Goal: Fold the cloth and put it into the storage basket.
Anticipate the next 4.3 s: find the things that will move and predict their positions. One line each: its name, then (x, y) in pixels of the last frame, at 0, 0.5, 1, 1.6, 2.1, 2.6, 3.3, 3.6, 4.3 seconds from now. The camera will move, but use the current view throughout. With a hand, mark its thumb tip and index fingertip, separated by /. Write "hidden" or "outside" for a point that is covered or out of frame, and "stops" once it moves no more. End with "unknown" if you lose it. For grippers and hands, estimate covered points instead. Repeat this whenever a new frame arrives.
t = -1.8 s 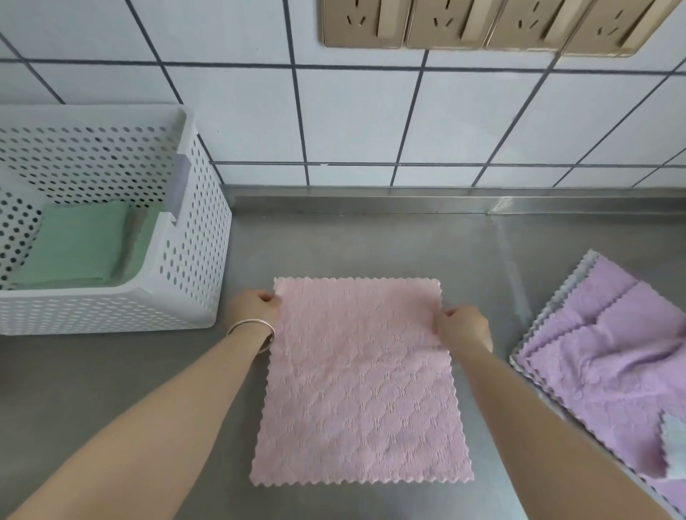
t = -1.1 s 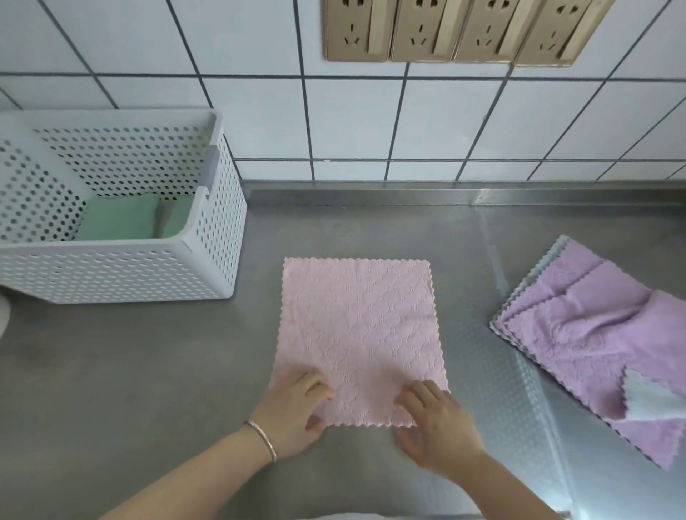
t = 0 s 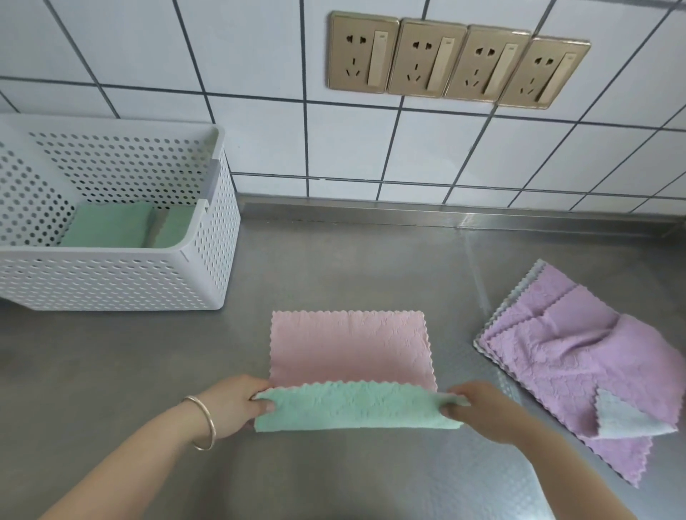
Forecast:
pink and green cloth: (354, 375) (354, 353) (354, 351) (351, 347) (348, 348) (325, 329) (311, 348) (309, 348) (314, 349)
left hand: (275, 400)/(265, 409) (281, 322)/(283, 324) (281, 321)/(276, 319) (355, 371)/(353, 344) (373, 374)/(363, 329) (323, 317)/(317, 337) (283, 333)/(277, 330) (275, 333)/(271, 329) (313, 357)/(293, 328)
right hand: (441, 408)/(449, 423) (421, 331)/(423, 339) (418, 325)/(420, 332) (415, 365)/(439, 369) (421, 376)/(422, 373) (333, 373)/(321, 365) (334, 419)/(322, 355) (329, 407)/(316, 360) (335, 390)/(333, 345)

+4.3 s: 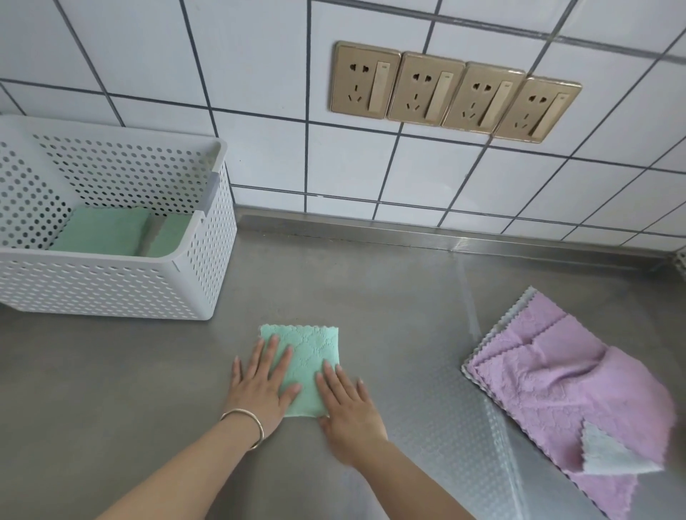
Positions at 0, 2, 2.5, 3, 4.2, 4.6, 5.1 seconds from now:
pink and green cloth: (301, 368) (92, 235) (97, 231) stops
purple and grey cloth: (579, 384) (579, 384) (579, 384) (579, 384) (628, 394) (647, 343) (394, 233)
right hand: (320, 412)/(321, 365) (133, 238)/(125, 233) (95, 171)/(104, 180) (402, 309)/(401, 317) outside outside (524, 212)/(519, 211)

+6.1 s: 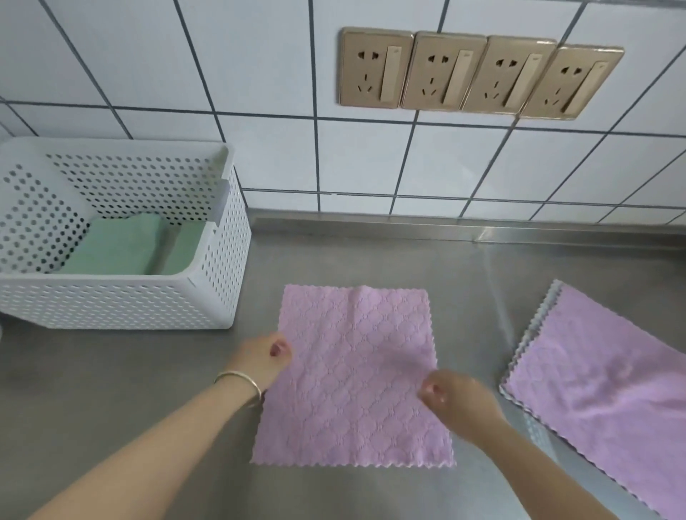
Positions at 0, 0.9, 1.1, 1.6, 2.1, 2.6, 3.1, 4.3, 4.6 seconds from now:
purple and grey cloth: (355, 373) (354, 370) (354, 369) (354, 372) (359, 396) (359, 370) stops
left hand: (290, 348)/(293, 351) (284, 317)/(280, 311) (310, 415)/(312, 403) (274, 440)/(302, 418) (254, 440)/(270, 444) (273, 341)/(272, 352) (277, 332)/(273, 341) (332, 377)/(316, 354) (341, 383)/(329, 331)
right hand: (418, 384)/(418, 384) (428, 334)/(437, 329) (397, 438)/(395, 417) (441, 454)/(422, 436) (451, 443)/(460, 461) (438, 353)/(442, 365) (440, 347)/(439, 356) (420, 376)/(433, 339) (428, 383)/(453, 368)

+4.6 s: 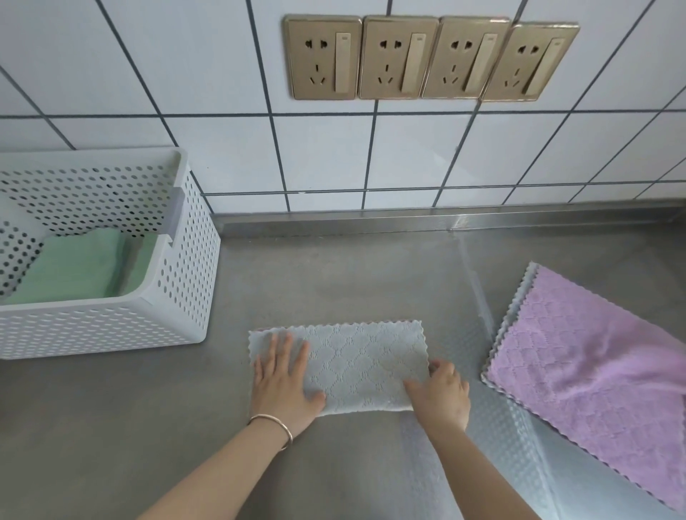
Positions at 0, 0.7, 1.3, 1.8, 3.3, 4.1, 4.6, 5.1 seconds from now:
purple and grey cloth: (341, 367) (321, 350) (301, 356) (291, 372) (290, 373) (299, 377) (227, 320) (65, 242)
left hand: (322, 387)/(306, 334) (319, 336)/(319, 327) (280, 341)/(275, 349) (257, 350)/(252, 355) (257, 367)/(245, 370) (260, 363)/(248, 374) (121, 321)/(103, 318) outside/(4, 223)
right hand: (411, 378)/(435, 360) (341, 385)/(330, 380) (305, 403)/(290, 377) (324, 428)/(300, 368) (305, 389)/(310, 339) (333, 356)/(339, 350) (262, 297)/(282, 307) (94, 212)/(91, 214)

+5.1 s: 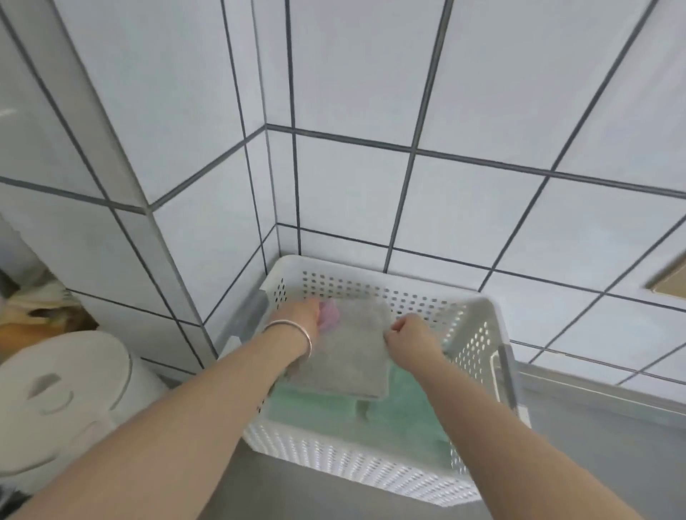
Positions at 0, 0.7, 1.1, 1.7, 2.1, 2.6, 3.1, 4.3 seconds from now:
purple and grey cloth: (343, 346) (333, 367) (329, 366) hidden hidden hidden hidden (348, 370)
left hand: (310, 323)/(310, 319) (318, 317)/(321, 315) (322, 373)/(319, 347) outside outside outside outside outside
right hand: (392, 333)/(389, 334) (355, 347)/(356, 327) (339, 376)/(341, 343) outside outside outside unknown

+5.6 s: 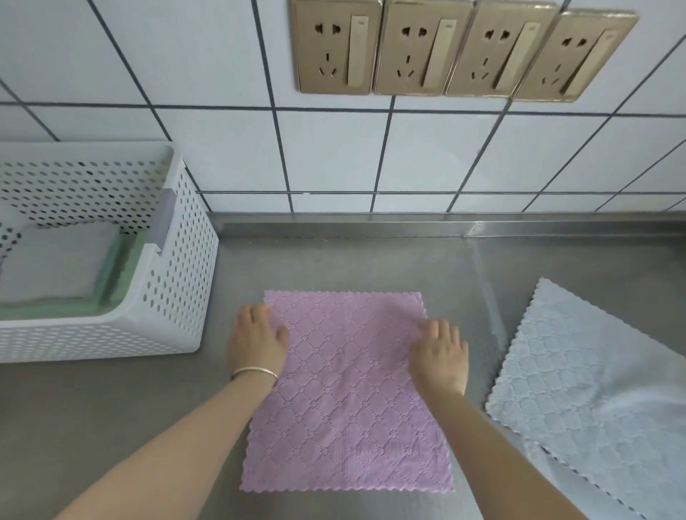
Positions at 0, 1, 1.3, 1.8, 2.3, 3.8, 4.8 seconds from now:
purple and grey cloth: (346, 386) (350, 385) (349, 382) (355, 398) (357, 379) (356, 377) (324, 370)
left hand: (278, 322)/(267, 312) (287, 491)/(313, 461) (251, 473)/(279, 450) (256, 409)/(255, 423) (269, 348)/(264, 351) (381, 367)/(376, 347) (307, 349)/(302, 353)
right hand: (418, 336)/(422, 330) (397, 497)/(378, 481) (435, 457)/(418, 442) (448, 399)/(445, 406) (433, 350)/(434, 356) (425, 408)/(423, 400) (304, 417)/(296, 413)

